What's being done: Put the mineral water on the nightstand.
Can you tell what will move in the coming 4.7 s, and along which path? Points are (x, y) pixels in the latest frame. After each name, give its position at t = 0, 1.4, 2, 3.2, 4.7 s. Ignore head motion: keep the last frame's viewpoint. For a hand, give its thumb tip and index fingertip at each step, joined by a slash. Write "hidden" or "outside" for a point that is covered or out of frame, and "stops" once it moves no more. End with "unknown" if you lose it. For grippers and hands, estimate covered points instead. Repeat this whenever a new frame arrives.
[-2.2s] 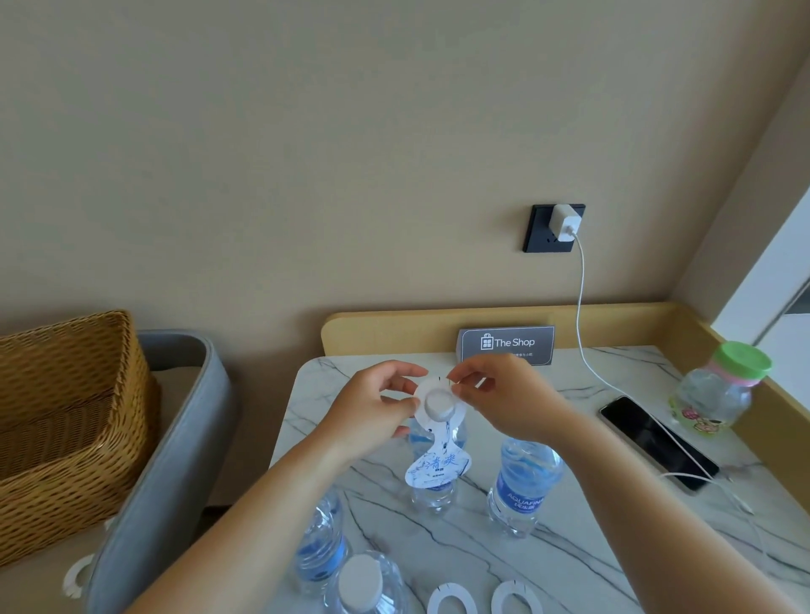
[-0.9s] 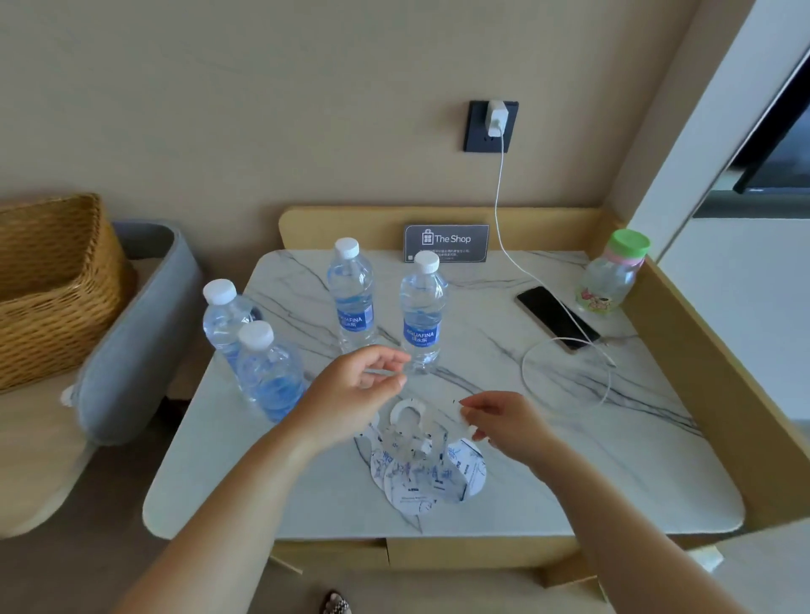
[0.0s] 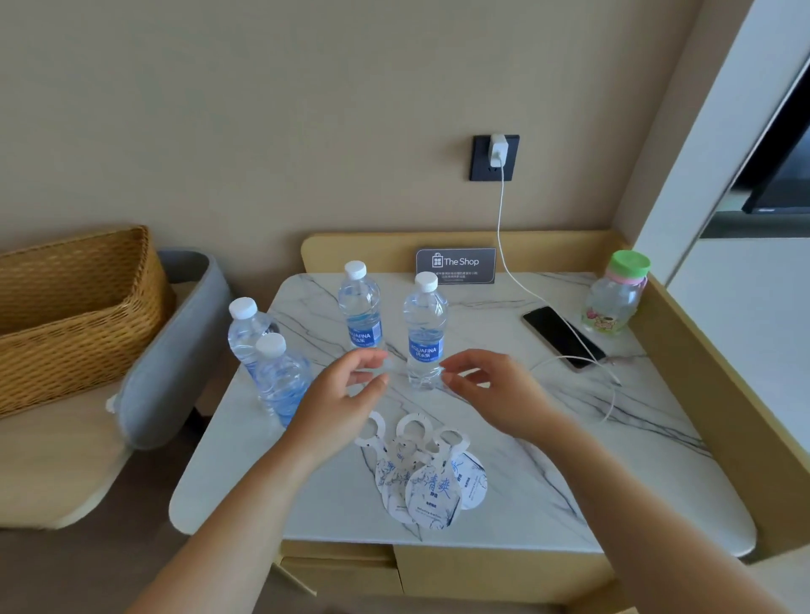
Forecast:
clear water bottle with blue label: (362, 317) (361, 314) (359, 316) (445, 317) hidden
clear water bottle with blue label: (425, 333) (425, 328) (424, 328) (527, 318) hidden
left hand: (385, 375)/(392, 356) (365, 300)/(339, 275) (373, 308)/(340, 278) (463, 300)/(427, 250) unknown
right hand: (442, 373)/(439, 368) (424, 316)/(431, 288) (416, 330)/(433, 285) (515, 312)/(552, 255) unknown

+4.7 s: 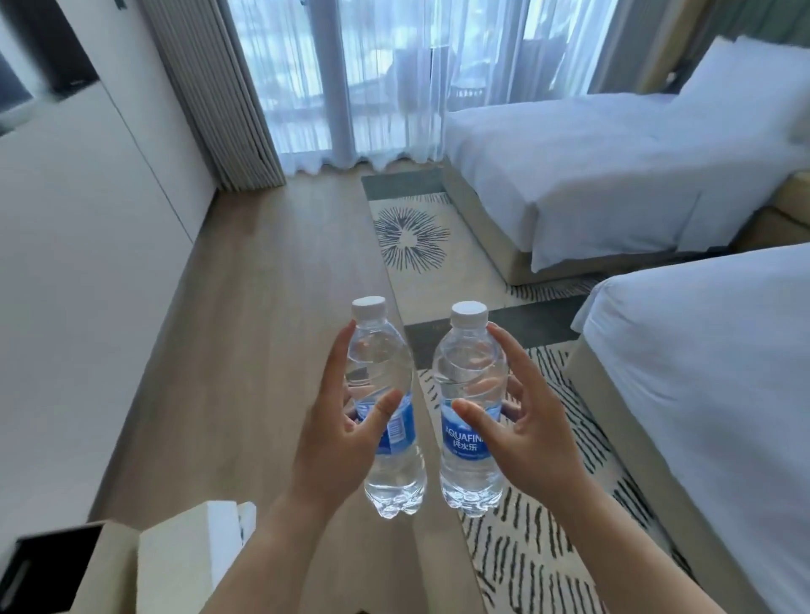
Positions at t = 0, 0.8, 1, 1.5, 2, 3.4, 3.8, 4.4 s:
clear water bottle with blue label: (385, 410) (495, 154) (524, 129) (585, 87) (660, 48) outside outside outside
clear water bottle with blue label: (470, 411) (532, 155) (554, 133) (610, 85) (677, 55) outside outside outside
left hand: (399, 396)/(352, 321) (505, 154)/(497, 118) (531, 129)/(525, 98) (591, 90)/(592, 59) (664, 53)/(673, 28) outside outside outside
right hand: (455, 407)/(485, 325) (528, 153)/(556, 120) (552, 130)/(578, 103) (607, 82)/(632, 62) (675, 54)/(702, 38) outside outside outside

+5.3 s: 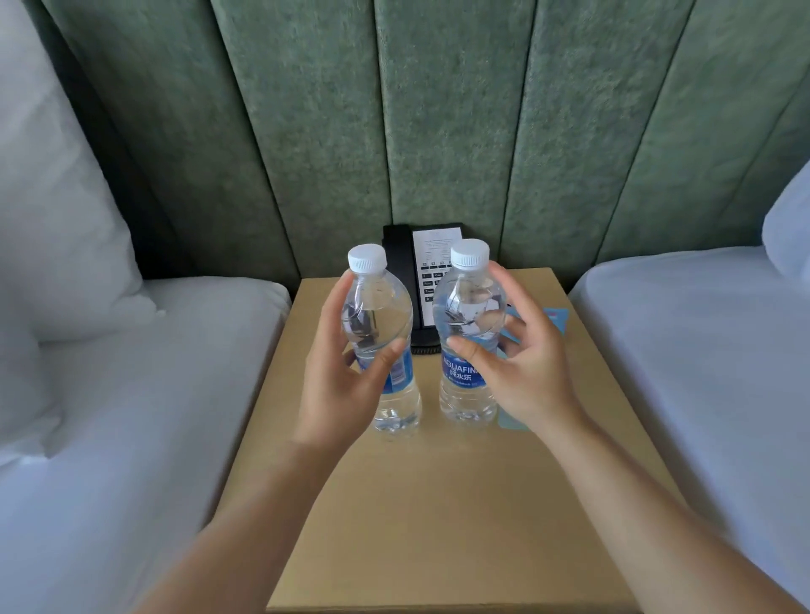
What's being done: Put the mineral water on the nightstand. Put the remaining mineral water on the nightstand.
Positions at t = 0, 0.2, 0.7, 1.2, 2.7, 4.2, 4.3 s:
clear water bottle with blue label: (382, 343) (390, 352) (391, 368) (392, 366) (393, 339) stops
clear water bottle with blue label: (470, 335) (470, 341) (465, 352) (464, 353) (461, 334) stops
left hand: (401, 342)/(362, 270) (407, 352)/(368, 285) (412, 370)/(364, 298) (410, 366)/(365, 300) (391, 372)/(341, 290) unknown
right hand: (451, 340)/(485, 263) (454, 345)/(491, 274) (448, 357)/(484, 288) (446, 361)/(490, 291) (448, 345)/(482, 283) unknown

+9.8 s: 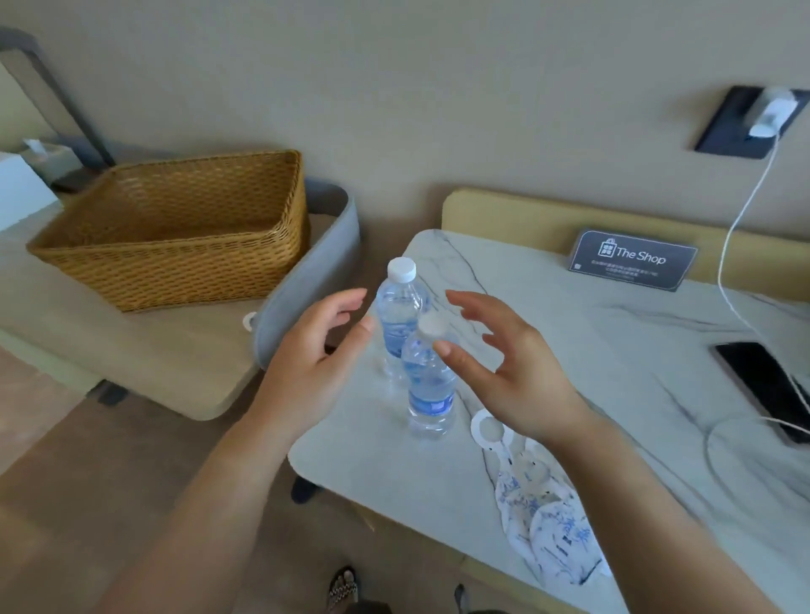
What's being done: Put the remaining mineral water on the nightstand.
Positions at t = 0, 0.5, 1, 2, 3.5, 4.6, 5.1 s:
left hand: (368, 318)/(369, 289) (371, 304)/(380, 268) (380, 293)/(392, 251) (386, 322)/(412, 252) unknown
right hand: (438, 342)/(441, 295) (409, 335)/(443, 295) (410, 346)/(449, 310) (385, 344)/(443, 329) unknown

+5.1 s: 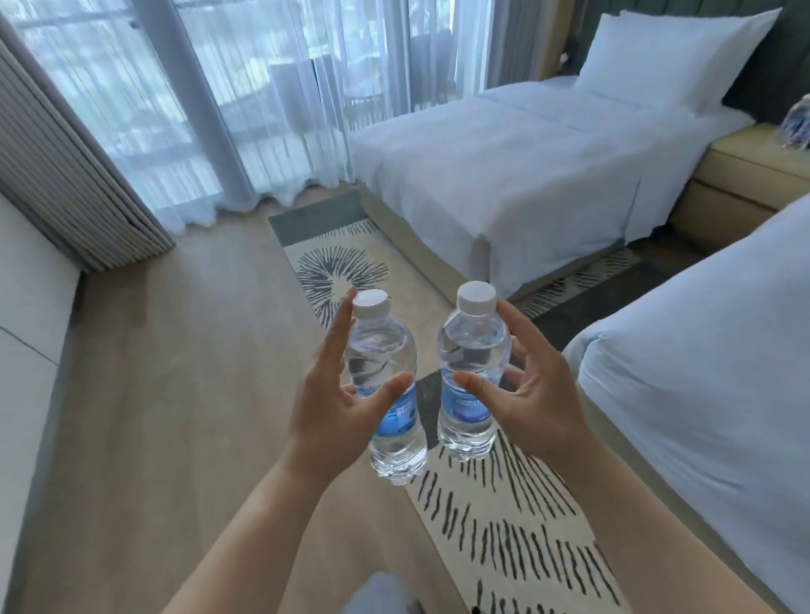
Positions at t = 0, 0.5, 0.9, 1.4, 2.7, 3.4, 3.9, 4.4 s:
clear water bottle with blue label: (385, 389) (434, 161) (530, 114) (606, 80) outside outside (796, 105) (792, 113)
clear water bottle with blue label: (471, 372) (479, 165) (567, 114) (641, 78) outside outside outside (807, 117)
left hand: (412, 378)/(350, 287) (448, 159)/(432, 111) (542, 116)/(540, 68) (616, 82)/(617, 46) outside outside (800, 109)/(807, 90) (796, 116)/(805, 95)
right hand: (454, 377)/(480, 301) (471, 165)/(498, 130) (562, 111)/(590, 88) (635, 78)/(657, 59) outside outside (805, 112)/outside (802, 119)/outside

